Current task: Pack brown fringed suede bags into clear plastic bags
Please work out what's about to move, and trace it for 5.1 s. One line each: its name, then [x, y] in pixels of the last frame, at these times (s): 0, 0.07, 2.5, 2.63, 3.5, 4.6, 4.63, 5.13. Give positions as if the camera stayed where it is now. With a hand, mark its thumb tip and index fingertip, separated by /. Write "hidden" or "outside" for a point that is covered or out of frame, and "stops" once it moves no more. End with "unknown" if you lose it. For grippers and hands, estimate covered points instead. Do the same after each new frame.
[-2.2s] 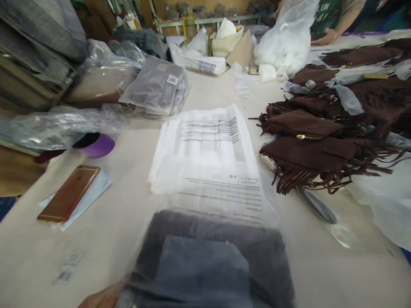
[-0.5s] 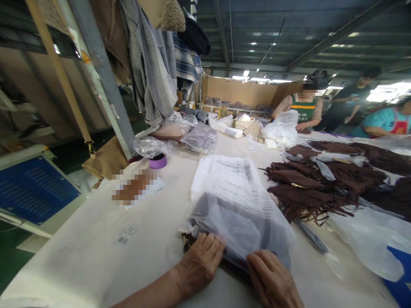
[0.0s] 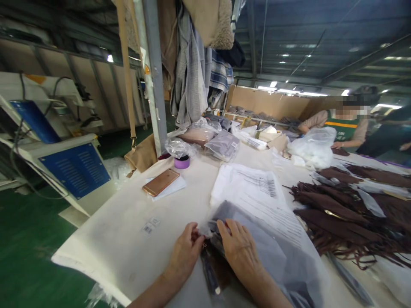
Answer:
clear plastic bag: [266, 244] [267, 241] [258, 241] [256, 238] [257, 242] [261, 244] stops
left hand: [200, 236]/[201, 226] [200, 236]/[202, 230] [224, 243]/[222, 235] [224, 246]/[224, 236] unknown
right hand: [230, 233]/[219, 225] [226, 229]/[216, 229] [293, 307]/[286, 290] outside outside outside outside outside

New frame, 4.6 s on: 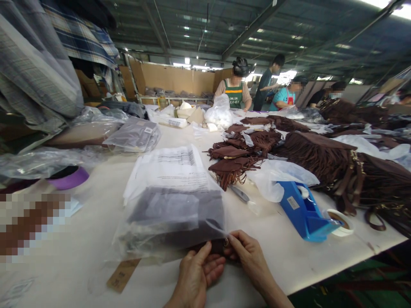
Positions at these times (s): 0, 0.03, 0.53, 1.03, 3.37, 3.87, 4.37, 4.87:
brown fringed suede bag: [177, 221] [176, 221] [175, 219] [171, 217] hidden hidden [165, 228] [160, 222]
clear plastic bag: [175, 214] [175, 214] [174, 213] [171, 214] hidden hidden [166, 227] [163, 219]
left hand: [211, 242]/[211, 245] [211, 241]/[212, 245] [206, 241]/[209, 241] [200, 239]/[204, 238] unknown
right hand: [227, 234]/[227, 245] [227, 235]/[227, 245] [231, 240]/[229, 248] [234, 241]/[230, 244] unknown

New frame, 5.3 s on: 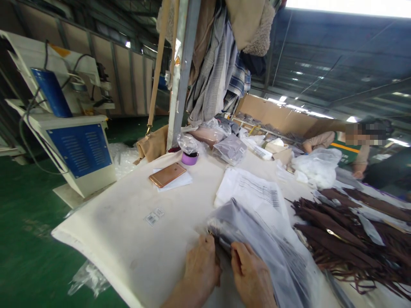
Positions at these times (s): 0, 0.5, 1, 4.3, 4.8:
brown fringed suede bag: [260, 252] [264, 255] [263, 256] [286, 276] [274, 257]
left hand: [211, 267]/[213, 246] [213, 255]/[213, 249] [215, 248]/[220, 241] unknown
right hand: [238, 251]/[230, 253] [238, 252]/[231, 254] [240, 257]/[229, 249] outside/[244, 273] unknown

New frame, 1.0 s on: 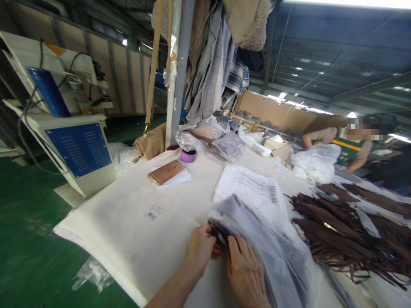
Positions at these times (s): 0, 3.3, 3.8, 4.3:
brown fringed suede bag: [260, 248] [282, 267] [270, 249] [261, 236]
right hand: [237, 250]/[227, 242] [250, 298]/[242, 265] unknown

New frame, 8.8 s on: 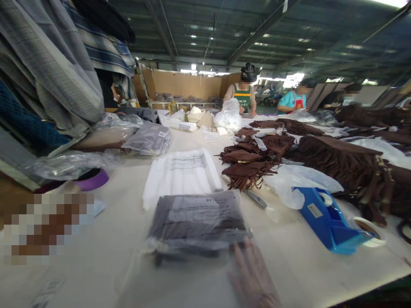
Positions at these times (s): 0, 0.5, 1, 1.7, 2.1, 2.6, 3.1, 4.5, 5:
brown fringed suede bag: [198, 222] [196, 231] [193, 230] [203, 232] [204, 233] [203, 234] [198, 233] hidden hidden
clear plastic bag: [196, 244] [193, 250] [193, 247] [204, 254] [203, 260] [200, 258] [198, 236] hidden hidden

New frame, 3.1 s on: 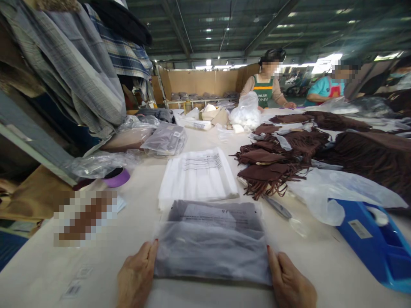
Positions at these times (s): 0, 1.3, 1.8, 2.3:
right hand: [269, 253]/[272, 270] outside outside unknown

